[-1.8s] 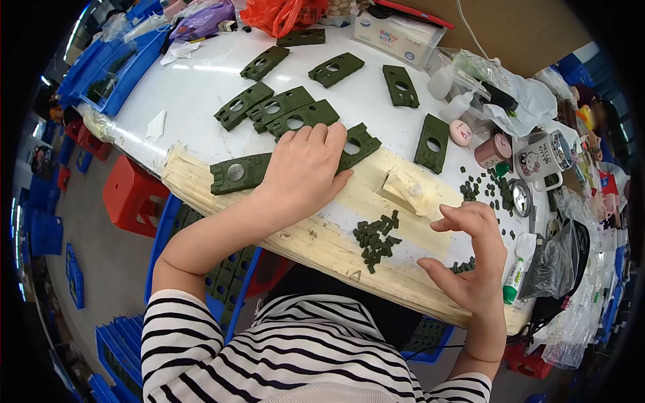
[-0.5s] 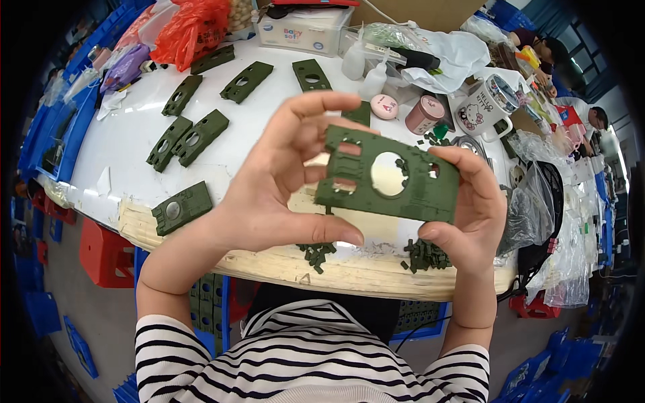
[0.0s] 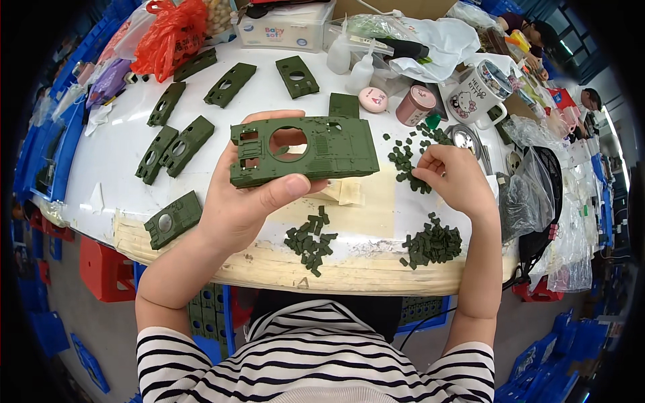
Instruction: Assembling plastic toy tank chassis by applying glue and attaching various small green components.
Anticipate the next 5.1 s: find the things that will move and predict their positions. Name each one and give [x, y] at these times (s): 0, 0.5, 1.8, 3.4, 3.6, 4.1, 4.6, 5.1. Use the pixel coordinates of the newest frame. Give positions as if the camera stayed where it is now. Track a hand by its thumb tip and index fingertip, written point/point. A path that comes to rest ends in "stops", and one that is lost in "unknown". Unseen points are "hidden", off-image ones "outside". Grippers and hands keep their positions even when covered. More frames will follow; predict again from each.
green toy tank chassis: [303, 149] [312, 155] [334, 182] [345, 198] stops
small green hatch piece: hidden [422, 168] [400, 167] [381, 181] stops
left hand: [305, 180]/[294, 113] [317, 182]/[308, 128] [335, 219]/[332, 150] unknown
right hand: [420, 173]/[428, 171] [426, 167]/[432, 164] [411, 176]/[405, 163] [384, 192]/[385, 187] [383, 191]/[384, 187] [382, 190]/[386, 186] [383, 191]/[388, 189] [387, 190]/[402, 189]

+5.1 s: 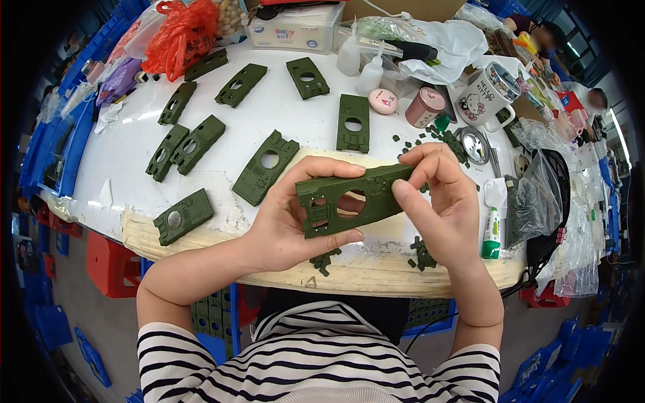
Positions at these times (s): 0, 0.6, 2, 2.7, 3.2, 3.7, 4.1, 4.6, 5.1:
green toy tank chassis: [356, 199] [322, 152] [345, 191] [368, 220] [368, 217] [366, 216] [366, 218] [370, 236] [355, 259]
small green hatch piece: [388, 181] [354, 126] hidden hidden hidden hidden hidden hidden hidden
small green rectangular piece: hidden [332, 237] [422, 177] [391, 201] [361, 212] [358, 211] [357, 216] [356, 219] [378, 223]
left hand: [354, 241]/[356, 173] [335, 191]/[313, 111] [335, 211]/[345, 147] [361, 241]/[375, 170] [366, 247]/[374, 168] [370, 250]/[381, 187] [369, 251]/[381, 190] [365, 262]/[388, 191] [350, 248]/[381, 245]
right hand: [397, 190]/[413, 189] [346, 240]/[345, 234] [428, 182]/[427, 162] [398, 209]/[397, 197] [372, 224]/[377, 218] [369, 222]/[374, 216] [370, 226]/[379, 220] [379, 226]/[394, 220] [393, 258]/[380, 191]

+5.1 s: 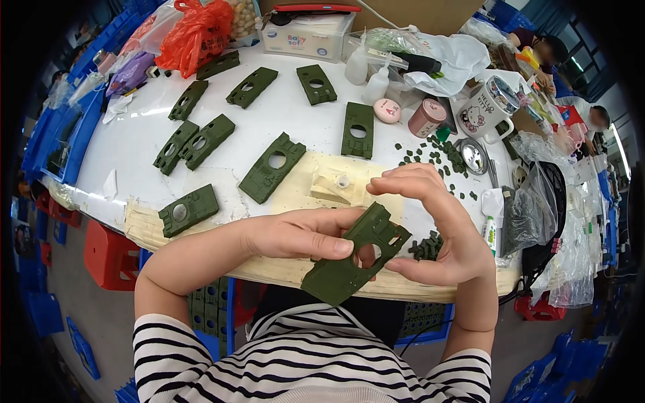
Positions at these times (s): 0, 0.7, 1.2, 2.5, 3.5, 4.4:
green toy tank chassis: [356, 257] [332, 191] [336, 185] [341, 186] [341, 189] [335, 176]
small green rectangular piece: [379, 224] [382, 180] [387, 187] hidden hidden hidden
small green rectangular piece: hidden hidden [426, 231] [384, 214] [381, 219] [374, 203]
left hand: [352, 245]/[380, 246] [351, 225]/[360, 161] [354, 209]/[359, 153] [357, 212]/[363, 159] [357, 218]/[367, 167] [348, 203]/[356, 143]
right hand: [392, 257]/[382, 191] [411, 251]/[427, 231] [431, 233]/[440, 232] [393, 219]/[398, 213] [391, 224]/[400, 219] [385, 232]/[380, 204]

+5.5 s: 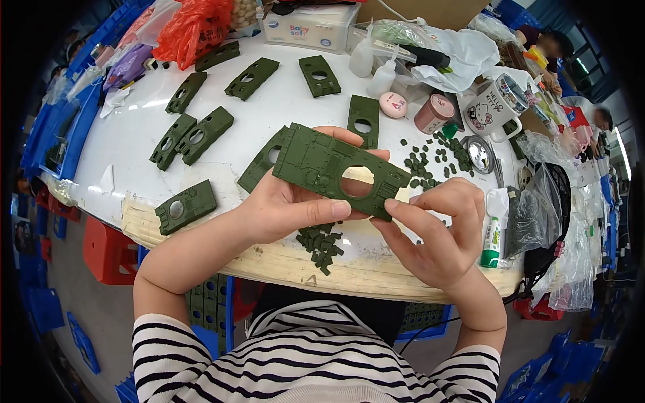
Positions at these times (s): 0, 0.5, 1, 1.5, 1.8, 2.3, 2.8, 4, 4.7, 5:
green toy tank chassis: [341, 171] [340, 177] [347, 200] [234, 141] [240, 144] [241, 150] stops
green toy tank chassis: [205, 135] [205, 135] [205, 135] [205, 135] [205, 135] [206, 129] [382, 161] [375, 195] stops
small green hatch piece: hidden hidden hidden hidden hidden hidden hidden [435, 171] [426, 178] [417, 185]
left hand: [349, 204]/[358, 131] [350, 217]/[364, 140] [336, 221]/[351, 154] [244, 152]/[226, 126] [250, 157]/[232, 133] [198, 151]/[184, 127] [334, 186]/[349, 120] [352, 217]/[360, 169] [351, 218]/[364, 170] [354, 221]/[368, 174]
right hand: [384, 218]/[395, 205] [386, 219]/[413, 164] [396, 234]/[415, 171] [405, 213]/[419, 178] [408, 211]/[419, 186] [422, 193]/[431, 179] [453, 172]/[457, 169] [443, 174]/[434, 162] [434, 184]/[431, 172] [421, 194]/[424, 185]

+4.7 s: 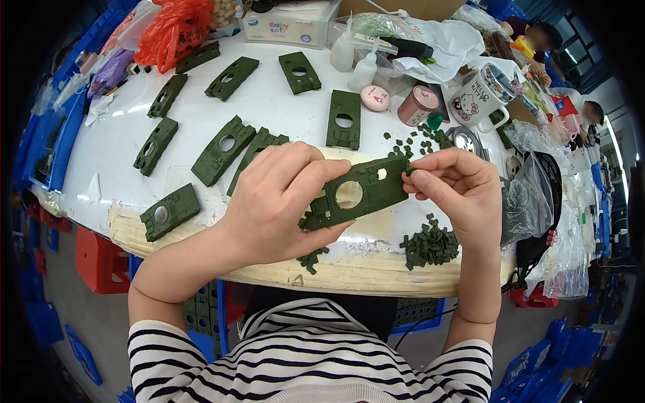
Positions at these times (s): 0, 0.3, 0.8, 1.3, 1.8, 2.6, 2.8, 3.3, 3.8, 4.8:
green toy tank chassis: [357, 191] [359, 195] [358, 198] [356, 198] [358, 200] [339, 164] [339, 163] [340, 156] [375, 214] [366, 225]
small green hatch piece: [409, 171] [400, 179] [388, 181] [385, 180] [385, 182] [360, 137] [360, 137] hidden hidden hidden
small green rectangular piece: hidden hidden hidden hidden hidden hidden [321, 249] [373, 231] [415, 179] [360, 217]
left hand: [334, 215]/[343, 167] [337, 219]/[347, 171] [338, 220]/[347, 174] [336, 224]/[346, 175] [338, 221]/[348, 178] [321, 186]/[321, 134] [322, 184]/[320, 131] [332, 190]/[313, 124] [346, 244]/[356, 166] [354, 248]/[371, 181]
right hand: [417, 177]/[413, 165] [405, 189]/[407, 179] [392, 190]/[394, 184] [391, 188]/[394, 184] [390, 189]/[398, 187] [335, 253]/[342, 245] [329, 253]/[335, 243] [388, 239]/[379, 226] [418, 184]/[419, 174] [368, 226]/[373, 220]

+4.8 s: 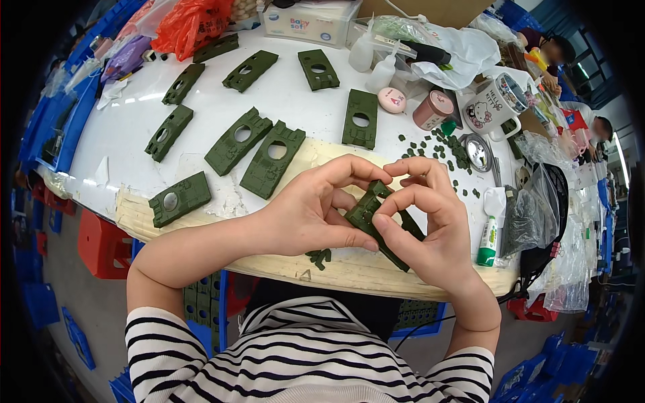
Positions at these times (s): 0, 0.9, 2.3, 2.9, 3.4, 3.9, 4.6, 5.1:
green toy tank chassis: [381, 222] [377, 220] [352, 171] [345, 158] [344, 159] [348, 163] [351, 165] [353, 174]
small green rectangular piece: [374, 215] [369, 218] [404, 165] [396, 150] hidden hidden hidden hidden
small green rectangular piece: hidden hidden hidden hidden [429, 186] [417, 190] [412, 196] [393, 213]
left hand: [366, 246]/[386, 180] [365, 245]/[387, 180] [373, 210]/[373, 139] [364, 189]/[362, 124] [362, 185]/[367, 131] [363, 192]/[365, 139] [363, 191]/[368, 142] [366, 203]/[373, 150]
right hand: [382, 224]/[387, 218] [378, 226]/[390, 220] [415, 225]/[431, 185] [416, 242]/[421, 239] [442, 192]/[438, 182] [422, 196]/[421, 189] [416, 204]/[418, 198] [401, 221]/[407, 213]

